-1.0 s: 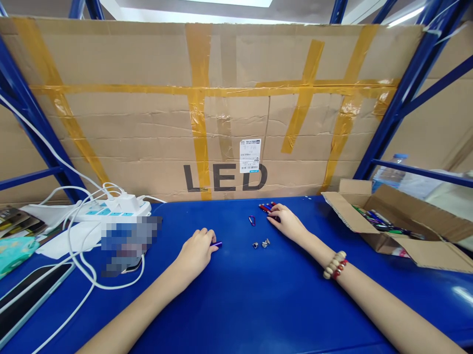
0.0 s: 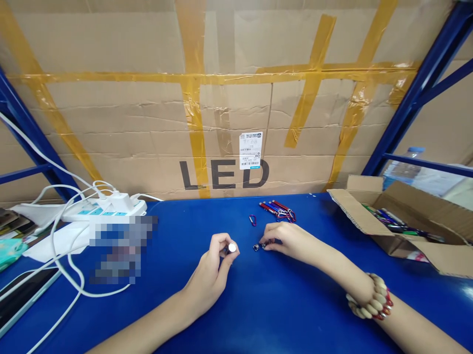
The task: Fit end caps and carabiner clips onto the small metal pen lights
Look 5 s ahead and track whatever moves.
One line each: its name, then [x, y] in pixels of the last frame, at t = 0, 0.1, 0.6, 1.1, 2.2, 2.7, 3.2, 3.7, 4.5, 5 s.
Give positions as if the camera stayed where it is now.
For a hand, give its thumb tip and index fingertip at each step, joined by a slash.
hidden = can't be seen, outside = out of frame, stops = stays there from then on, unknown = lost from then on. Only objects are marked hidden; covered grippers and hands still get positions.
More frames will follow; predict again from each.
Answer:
blue pen light: [228, 250] [231, 251] [228, 254] [232, 259] [233, 259] [238, 266] [235, 259] [232, 257] [233, 260] [233, 255]
silver end cap: [265, 245] [265, 244] [267, 243] [256, 240] [249, 253] [253, 262] [249, 253] [246, 251] [248, 254] [245, 247]
left hand: [232, 249]/[233, 247] [235, 251]/[236, 249] [237, 249]/[240, 245] [242, 258]/[248, 254] [239, 261]/[249, 256] [241, 268]/[253, 262] [240, 260]/[252, 256] [238, 254]/[248, 254] [239, 259]/[248, 254] [237, 255]/[250, 251]
right hand: [264, 249]/[259, 246] [262, 246]/[256, 240] [267, 245]/[267, 245] [254, 236]/[254, 238] [243, 261]/[251, 260] [248, 262]/[257, 277] [243, 252]/[255, 276] [241, 254]/[259, 267] [247, 256]/[266, 272] [240, 246]/[254, 264]

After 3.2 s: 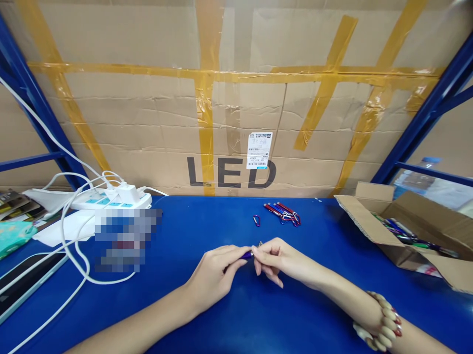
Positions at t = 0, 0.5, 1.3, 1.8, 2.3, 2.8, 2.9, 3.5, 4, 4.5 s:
blue pen light: [243, 257] [239, 253] [240, 257] [241, 252] [241, 258] [244, 255] [239, 254] [240, 257] [243, 263] [245, 266]
silver end cap: [253, 253] [250, 251] [252, 254] [250, 246] [253, 256] [251, 253] [252, 252] [254, 256] [255, 261] [253, 265]
left hand: [244, 259]/[257, 255] [242, 252]/[252, 253] [244, 258]/[253, 253] [242, 253]/[256, 251] [244, 258]/[257, 260] [241, 257]/[252, 261] [242, 255]/[251, 252] [245, 257]/[256, 257] [245, 263]/[251, 267] [243, 266]/[247, 273]
right hand: [249, 251]/[260, 276] [247, 252]/[264, 267] [253, 255]/[271, 272] [247, 245]/[259, 263] [252, 257]/[254, 261] [245, 259]/[252, 262] [248, 256]/[254, 259] [260, 258]/[254, 259] [261, 259]/[258, 264] [258, 262]/[259, 274]

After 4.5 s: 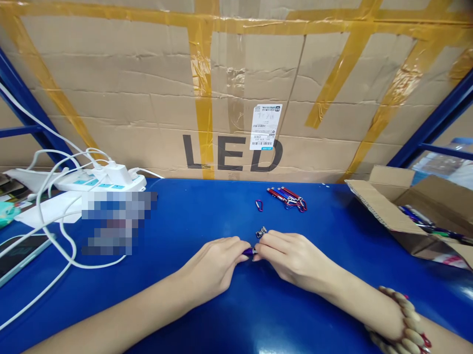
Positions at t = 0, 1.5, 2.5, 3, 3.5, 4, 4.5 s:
blue pen light: [246, 253] [247, 251] [250, 258] [251, 257] [244, 247] [234, 229] [230, 230]
silver end cap: [255, 252] [255, 249] [258, 256] [256, 252] [255, 248] [272, 228] hidden
left hand: [243, 252]/[248, 260] [244, 253]/[257, 255] [248, 256]/[261, 260] [244, 258]/[261, 259] [243, 249]/[255, 251] [240, 228]/[243, 224] [246, 235]/[243, 224]
right hand: [261, 249]/[261, 261] [253, 236]/[262, 267] [265, 253]/[270, 268] [248, 258]/[261, 281] [247, 251]/[260, 266] [269, 221]/[286, 239] [262, 239]/[260, 233]

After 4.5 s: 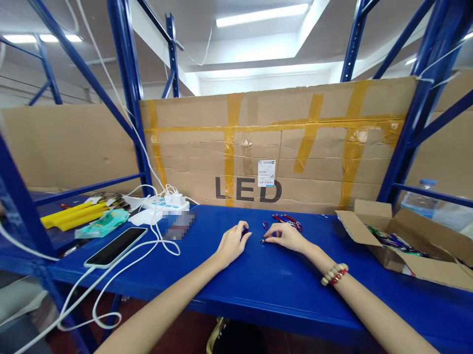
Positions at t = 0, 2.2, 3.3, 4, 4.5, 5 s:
blue pen light: [243, 231] hidden [251, 237] [252, 234] [247, 235] [249, 241]
silver end cap: hidden hidden [257, 237] [255, 233] [251, 228] [255, 235]

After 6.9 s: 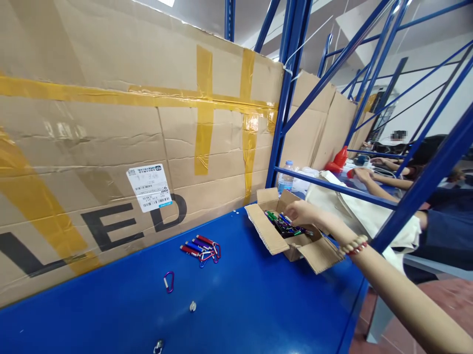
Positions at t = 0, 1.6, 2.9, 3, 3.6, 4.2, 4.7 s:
silver end cap: hidden [186, 265] outside outside outside outside outside

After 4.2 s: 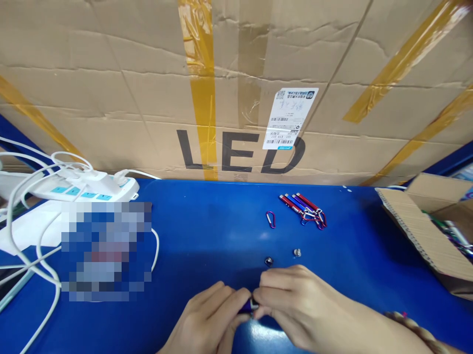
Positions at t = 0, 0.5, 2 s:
blue pen light: [245, 306] [241, 292] [240, 296]
silver end cap: [254, 304] [250, 289] [252, 296]
left hand: [240, 306]/[251, 298] [244, 296]/[254, 289] [241, 294]/[253, 298]
right hand: [259, 296]/[265, 324] [245, 295]/[268, 323] [258, 289]/[254, 306]

